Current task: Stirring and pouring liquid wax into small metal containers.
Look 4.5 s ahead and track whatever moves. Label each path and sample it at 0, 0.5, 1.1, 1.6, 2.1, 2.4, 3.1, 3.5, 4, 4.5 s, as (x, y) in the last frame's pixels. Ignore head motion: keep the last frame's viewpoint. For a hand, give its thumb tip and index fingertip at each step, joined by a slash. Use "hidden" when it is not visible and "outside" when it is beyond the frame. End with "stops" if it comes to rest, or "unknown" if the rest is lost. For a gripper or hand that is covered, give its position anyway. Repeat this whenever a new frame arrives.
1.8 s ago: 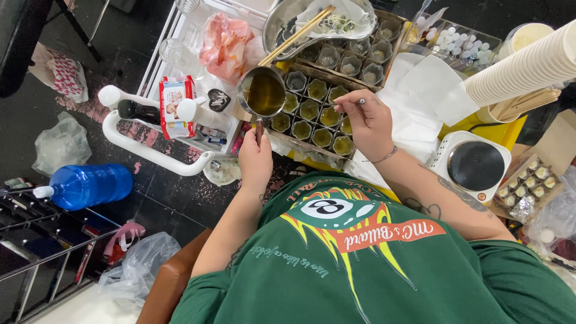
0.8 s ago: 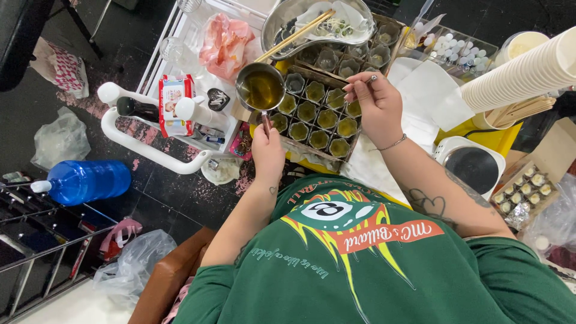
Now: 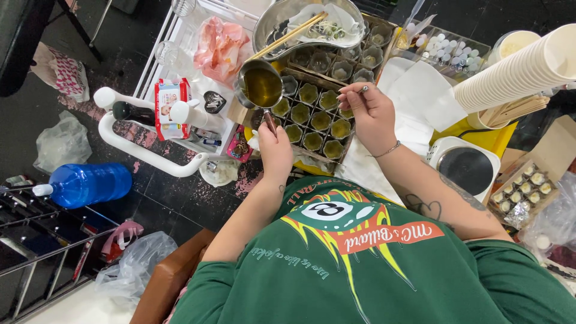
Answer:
small steel saucepan with wooden handle: (260, 86) (260, 84) (260, 83) (260, 95) (272, 99) (313, 112) (400, 147) (398, 149) (401, 148) (371, 83)
long thin metal stirring spoon: (331, 95) (331, 94) (331, 94) (347, 97) (372, 102) (412, 115) (436, 168) (417, 162) (422, 159) (430, 123)
left hand: (279, 127)/(274, 121) (283, 125)/(277, 119) (284, 125)/(274, 117) (276, 137)/(276, 130) (266, 147)/(272, 139) (292, 156)/(300, 152) (370, 173)/(370, 176) (369, 178)/(365, 180) (369, 175)/(365, 175) (341, 127)/(342, 124)
right hand: (350, 94)/(344, 93) (348, 95)/(343, 93) (350, 95)/(346, 95) (365, 95)/(360, 92) (404, 101)/(394, 99) (457, 129)/(442, 121) (452, 175)/(445, 174) (418, 163)/(413, 162) (434, 167)/(425, 166) (457, 144)/(443, 142)

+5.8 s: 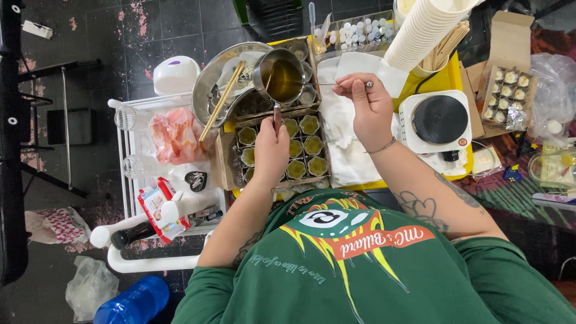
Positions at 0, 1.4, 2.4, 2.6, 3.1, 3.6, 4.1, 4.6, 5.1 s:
small steel saucepan with wooden handle: (279, 78) (282, 76) (282, 74) (282, 74) (278, 69) (277, 56) (276, 53) (274, 50) (272, 49)
long thin metal stirring spoon: (331, 85) (334, 83) (335, 83) (335, 83) (338, 77) (338, 67) stops
left hand: (284, 127)/(279, 122) (285, 125)/(279, 119) (283, 123)/(277, 117) (284, 123)/(278, 117) (281, 117)/(279, 113) (280, 104)/(274, 99) (279, 102)/(273, 97) stops
right hand: (357, 82)/(346, 84) (362, 82)/(351, 84) (365, 82)/(354, 83) (364, 82)/(354, 83) (369, 76)/(356, 78) (369, 67)/(356, 68) stops

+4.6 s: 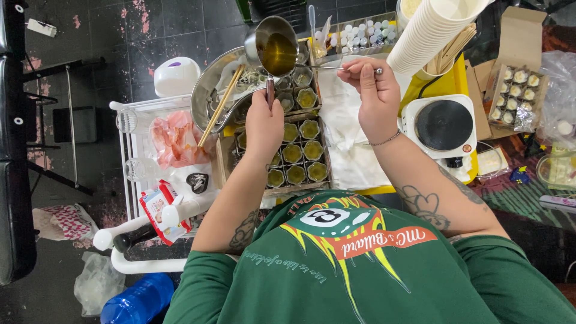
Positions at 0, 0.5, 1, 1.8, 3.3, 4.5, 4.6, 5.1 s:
small steel saucepan with wooden handle: (273, 50) (270, 49) (271, 49) (271, 48) (268, 28) (265, 27) (264, 27) (311, 81)
long thin metal stirring spoon: (336, 67) (334, 68) (331, 65) (333, 66) (340, 77) (349, 78) (359, 75) (363, 93)
left hand: (278, 101)/(271, 96) (276, 101)/(270, 94) (277, 102)/(270, 95) (276, 101)/(270, 94) (274, 79)/(268, 76) (270, 76)/(266, 74) (269, 77)/(266, 74) (295, 138)/(293, 129)
right hand: (368, 69)/(355, 70) (366, 70)/(355, 71) (361, 74)/(349, 74) (366, 73)/(353, 72) (368, 81)/(357, 81) (379, 82)/(368, 82) (394, 80)/(382, 79) (383, 103)/(376, 108)

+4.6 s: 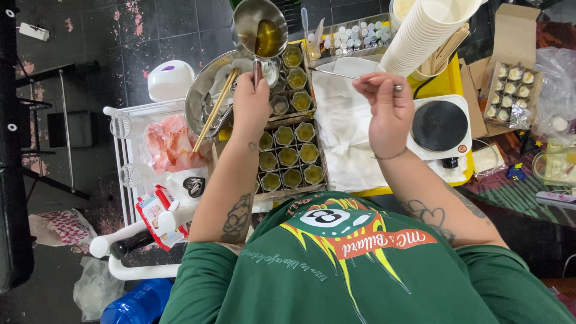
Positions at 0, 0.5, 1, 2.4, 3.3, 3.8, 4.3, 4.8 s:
small steel saucepan with wooden handle: (260, 31) (306, 84) (311, 114) (302, 138) (286, 135) (253, 121) (247, 108) (253, 102)
long thin metal stirring spoon: (354, 78) (358, 96) (359, 132) (348, 133) (332, 131) (301, 101) (298, 98) (300, 95)
left hand: (265, 80)/(262, 78) (292, 140)/(290, 132) (299, 168)/(298, 158) (299, 189)/(295, 179) (289, 184)/(285, 176) (269, 167)/(261, 160) (264, 153)/(257, 147) (269, 149)/(260, 142)
right hand: (388, 83)/(376, 82) (376, 105)/(370, 111) (382, 134)/(376, 139) (369, 128)/(365, 136) (355, 121)/(347, 127) (332, 93)/(323, 101) (325, 90)/(316, 97) (328, 87)/(320, 94)

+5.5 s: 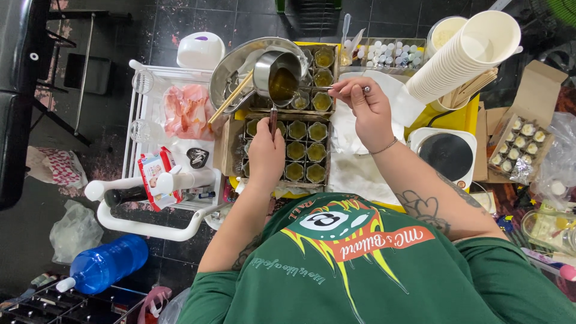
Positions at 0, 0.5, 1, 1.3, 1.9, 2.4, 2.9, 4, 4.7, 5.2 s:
small steel saucepan with wooden handle: (276, 79) (277, 79) (278, 78) (279, 78) (278, 77) (279, 73) (291, 103) (201, 154) (237, 144) (243, 139)
long thin metal stirring spoon: (327, 88) (327, 90) (329, 89) (331, 88) (331, 89) (348, 85) (354, 116) (309, 131) (313, 138) (319, 138)
left hand: (279, 131)/(272, 121) (278, 131)/(271, 120) (278, 129)/(272, 118) (278, 130)/(272, 119) (278, 129)/(271, 118) (278, 125)/(275, 117) (286, 154)/(286, 146) (220, 196)/(219, 188) (248, 188)/(240, 178) (251, 186)/(242, 175)
right hand: (355, 89)/(346, 93) (357, 91)/(347, 95) (358, 91)/(348, 94) (361, 91)/(351, 94) (361, 91)/(351, 93) (379, 90)/(367, 93) (391, 120)/(380, 122) (345, 130)/(336, 134) (348, 138)/(338, 142) (353, 140)/(344, 143)

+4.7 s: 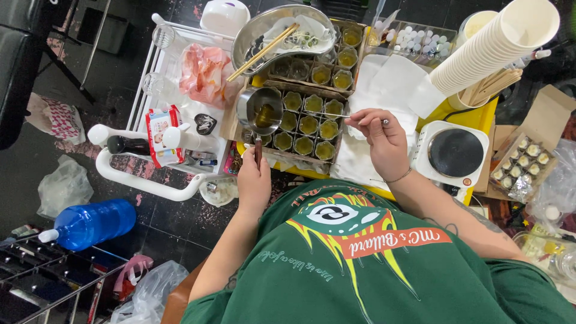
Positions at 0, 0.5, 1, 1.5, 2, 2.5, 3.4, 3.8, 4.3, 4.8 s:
small steel saucepan with wooden handle: (260, 112) (267, 109) (269, 108) (267, 110) (249, 111) (268, 125) (280, 125) (287, 123) (299, 118) (321, 89)
long thin metal stirring spoon: (340, 116) (346, 117) (345, 119) (346, 120) (343, 118) (317, 130) (325, 133) (332, 129) (344, 127) (373, 96)
left hand: (263, 158)/(256, 147) (266, 156)/(259, 145) (268, 157)/(262, 144) (265, 156)/(259, 145) (252, 158)/(250, 151) (265, 174)/(260, 163) (272, 174)/(268, 163) (275, 172)/(272, 160) (280, 167)/(277, 153) (292, 138)/(291, 126)
right hand: (375, 121)/(365, 124) (380, 124)/(369, 126) (381, 125)/(370, 127) (381, 127)/(370, 129) (380, 124)/(369, 126) (337, 137)/(329, 141) (348, 129)/(339, 134) (357, 124)/(348, 130) (368, 127)/(359, 131) (398, 99)/(387, 102)

